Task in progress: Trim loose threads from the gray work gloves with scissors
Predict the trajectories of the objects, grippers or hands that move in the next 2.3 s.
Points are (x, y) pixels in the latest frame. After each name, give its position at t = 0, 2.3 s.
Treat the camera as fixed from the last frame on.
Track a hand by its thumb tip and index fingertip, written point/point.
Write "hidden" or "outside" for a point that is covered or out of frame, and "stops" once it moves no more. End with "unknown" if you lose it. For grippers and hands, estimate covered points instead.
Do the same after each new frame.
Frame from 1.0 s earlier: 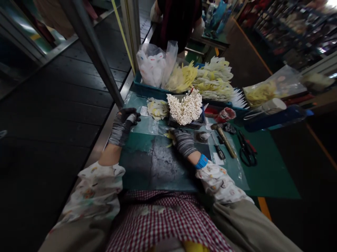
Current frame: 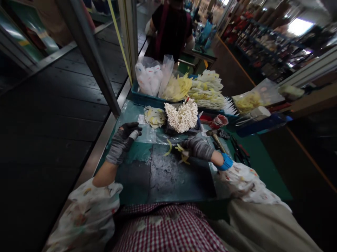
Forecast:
gray work glove: (199, 148) (182, 152)
left hand: (142, 130)/(137, 124) (148, 136)/(145, 130)
right hand: (184, 151)/(181, 149) (168, 154)/(168, 157)

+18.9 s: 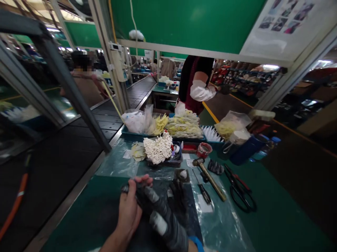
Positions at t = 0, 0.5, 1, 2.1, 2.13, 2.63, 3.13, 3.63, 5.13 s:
stack of yellow-green fabric petals: (138, 150) (138, 150) (138, 150) (138, 149) (137, 149) (136, 150) (136, 147) (140, 145) (185, 115)
gray work glove: (162, 217) (167, 215) (148, 216) hidden hidden hidden hidden hidden (176, 196)
left hand: (137, 182)/(142, 181) (159, 200)/(162, 191) (112, 169)/(123, 180) unknown
right hand: (149, 202)/(140, 183) (147, 196)/(137, 195) outside/(150, 232) (133, 162)/(135, 147) (134, 161)/(136, 147) (137, 154)/(138, 147) (136, 153)/(138, 146) (132, 152)/(134, 147) (193, 119)/(188, 112)

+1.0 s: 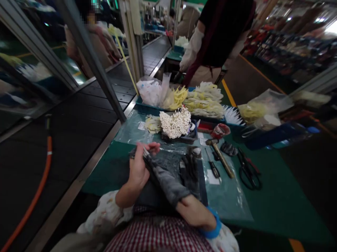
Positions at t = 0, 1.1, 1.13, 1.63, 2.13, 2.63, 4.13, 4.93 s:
stack of yellow-green fabric petals: (153, 124) (153, 123) (152, 123) (151, 123) (151, 121) (155, 119) (209, 90) (208, 93)
gray work glove: (166, 180) hidden hidden hidden hidden hidden (191, 169) (191, 169)
right hand: (179, 213)/(170, 193) (148, 134)/(150, 121) (149, 134)/(151, 120) (152, 127)/(152, 121) (151, 126)/(153, 120) (147, 125)/(149, 120) (219, 96)/(213, 87) (208, 101)/(209, 90)

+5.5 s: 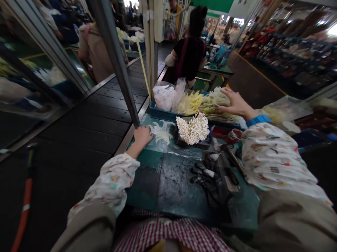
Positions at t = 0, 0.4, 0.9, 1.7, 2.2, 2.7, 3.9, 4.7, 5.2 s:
stack of white fabric petals: (161, 132) (163, 134) (165, 136) (162, 125) (208, 146) (222, 94) hidden hidden hidden
thin translucent white petals: hidden hidden hidden hidden (164, 126) (164, 126) hidden (163, 123) (217, 116)
left hand: (152, 134)/(150, 131) (155, 132)/(158, 130) (160, 139)/(162, 133) (161, 130)/(159, 133) (198, 155)/(203, 145) (154, 131)/(153, 129) (164, 123)/(164, 125) (157, 126)/(157, 126) (208, 121)/(209, 116)
right hand: (217, 106)/(220, 90) (217, 149)/(211, 140) (209, 167)/(203, 159) (203, 163)/(199, 154) (204, 151)/(202, 149) (226, 94)/(226, 96) (224, 152)/(218, 148) (217, 155)/(210, 152) (218, 118)/(222, 117)

